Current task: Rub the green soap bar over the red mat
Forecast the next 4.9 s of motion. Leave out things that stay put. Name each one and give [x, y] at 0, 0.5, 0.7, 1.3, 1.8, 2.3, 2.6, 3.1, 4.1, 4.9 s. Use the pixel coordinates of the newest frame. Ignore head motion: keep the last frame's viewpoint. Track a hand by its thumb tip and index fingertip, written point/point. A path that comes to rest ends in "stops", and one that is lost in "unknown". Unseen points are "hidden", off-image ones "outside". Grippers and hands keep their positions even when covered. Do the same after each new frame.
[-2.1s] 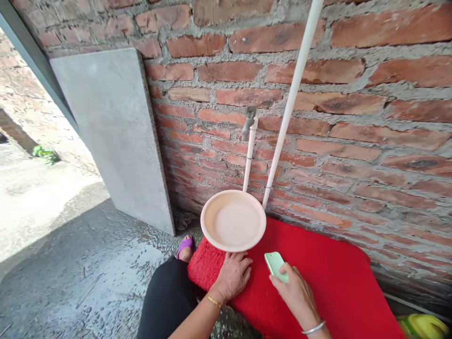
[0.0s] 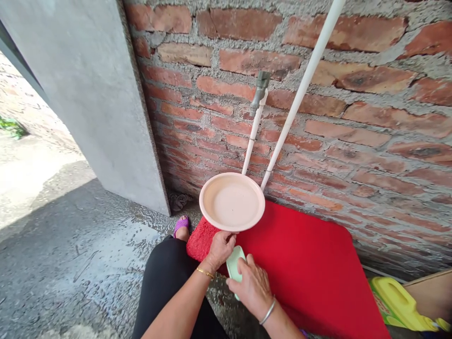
light green soap bar: [237, 268] [240, 273] [280, 282] [255, 268] [325, 284] [257, 241] [261, 230] [263, 220] [368, 254] [364, 280]
left hand: [234, 235]/[239, 234] [233, 235]/[239, 233] [233, 236]/[240, 235] [233, 236]/[239, 233] [234, 237]/[240, 234] [234, 235]/[239, 233] [233, 236]/[239, 233] [233, 237]/[240, 233] [242, 248]/[247, 240] [239, 244]/[243, 236]
right hand: [236, 279]/[240, 272] [241, 284]/[244, 278] [275, 287]/[283, 289] [254, 274]/[260, 272] [314, 279]/[324, 291] [256, 249]/[261, 247] [258, 234]/[263, 233] [258, 220]/[263, 221] [364, 254]/[371, 256] [372, 278]/[360, 273]

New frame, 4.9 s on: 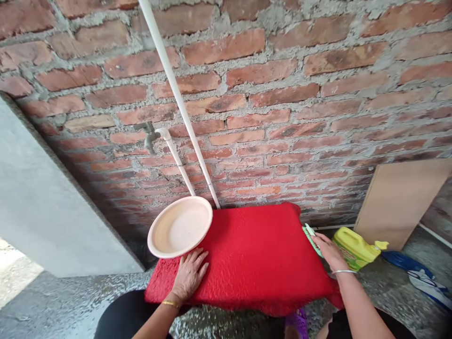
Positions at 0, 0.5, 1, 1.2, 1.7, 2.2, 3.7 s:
light green soap bar: [313, 240] [297, 239] [299, 241] [305, 239] [299, 242] [291, 248] [271, 225]
right hand: [314, 235]/[311, 235] [296, 245]/[296, 236] [298, 246]/[299, 237] [303, 245]/[304, 237] [298, 249]/[298, 240] [292, 255]/[291, 246] [268, 231]/[270, 225]

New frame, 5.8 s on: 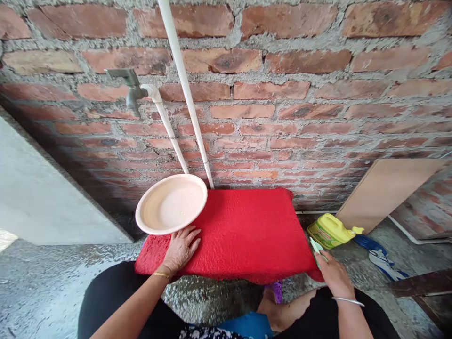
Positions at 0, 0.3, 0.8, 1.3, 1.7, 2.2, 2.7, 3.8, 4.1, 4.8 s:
light green soap bar: hidden [314, 249] [321, 239] [297, 240] [219, 261] [209, 265] [243, 242] [285, 235] [254, 244] [285, 234]

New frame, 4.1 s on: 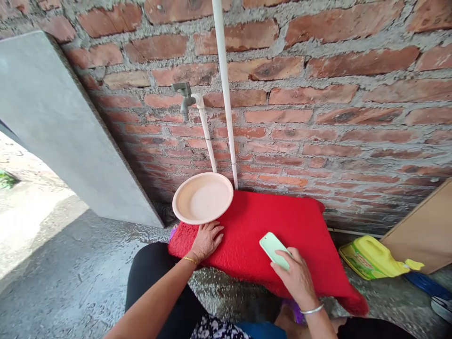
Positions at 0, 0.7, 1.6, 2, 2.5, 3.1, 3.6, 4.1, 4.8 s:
light green soap bar: [276, 251] [313, 247] [279, 241] [315, 239] [298, 233] [289, 218] [274, 218] [301, 213] [305, 218]
right hand: [277, 261]/[278, 252] [307, 254]/[311, 250] [279, 249]/[282, 243] [305, 241]/[311, 238] [293, 238]/[297, 234] [288, 225]/[290, 221] [275, 226]/[277, 220] [298, 218]/[302, 215] [304, 223]/[307, 220]

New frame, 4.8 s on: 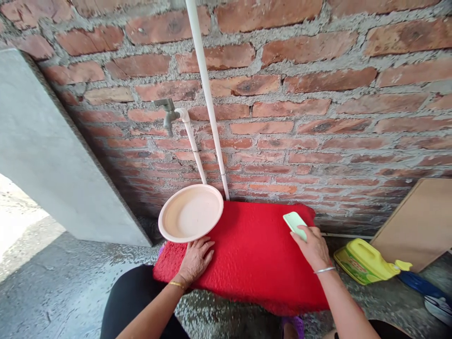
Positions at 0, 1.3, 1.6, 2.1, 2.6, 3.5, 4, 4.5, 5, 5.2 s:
light green soap bar: [297, 226] [256, 248] [291, 241] [277, 265] [253, 224] [281, 216] [282, 234] [248, 229] [234, 230] [270, 249]
left hand: [211, 250]/[214, 244] [210, 250]/[214, 243] [213, 252]/[217, 244] [276, 295]/[276, 255] [254, 235]/[252, 222] [285, 225]/[279, 213] [284, 242]/[277, 226] [255, 238]/[249, 227] [241, 236]/[235, 226] [273, 265]/[266, 244]
right hand: [296, 232]/[299, 228] [260, 259]/[258, 251] [291, 249]/[291, 241] [282, 280]/[282, 268] [297, 235]/[300, 231] [310, 234]/[319, 235] stops

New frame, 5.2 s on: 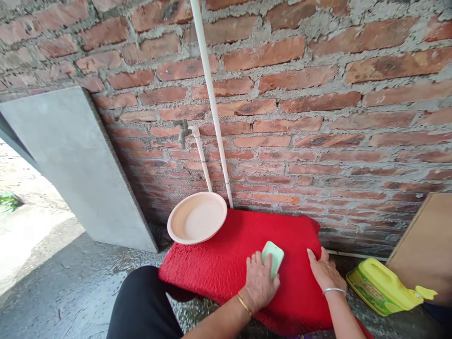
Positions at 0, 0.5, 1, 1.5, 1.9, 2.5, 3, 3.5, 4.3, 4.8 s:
light green soap bar: [271, 260] [234, 245] [234, 255] [261, 287] [244, 277] [248, 277] [247, 252] [258, 257] [241, 236] [269, 256]
left hand: [274, 276]/[267, 255] [240, 255]/[236, 245] [238, 266]/[235, 253] [263, 310]/[260, 284] [245, 295]/[242, 274] [250, 295]/[247, 275] [253, 265]/[249, 252] [261, 273]/[257, 258] [246, 243]/[243, 235] [272, 273]/[269, 256]

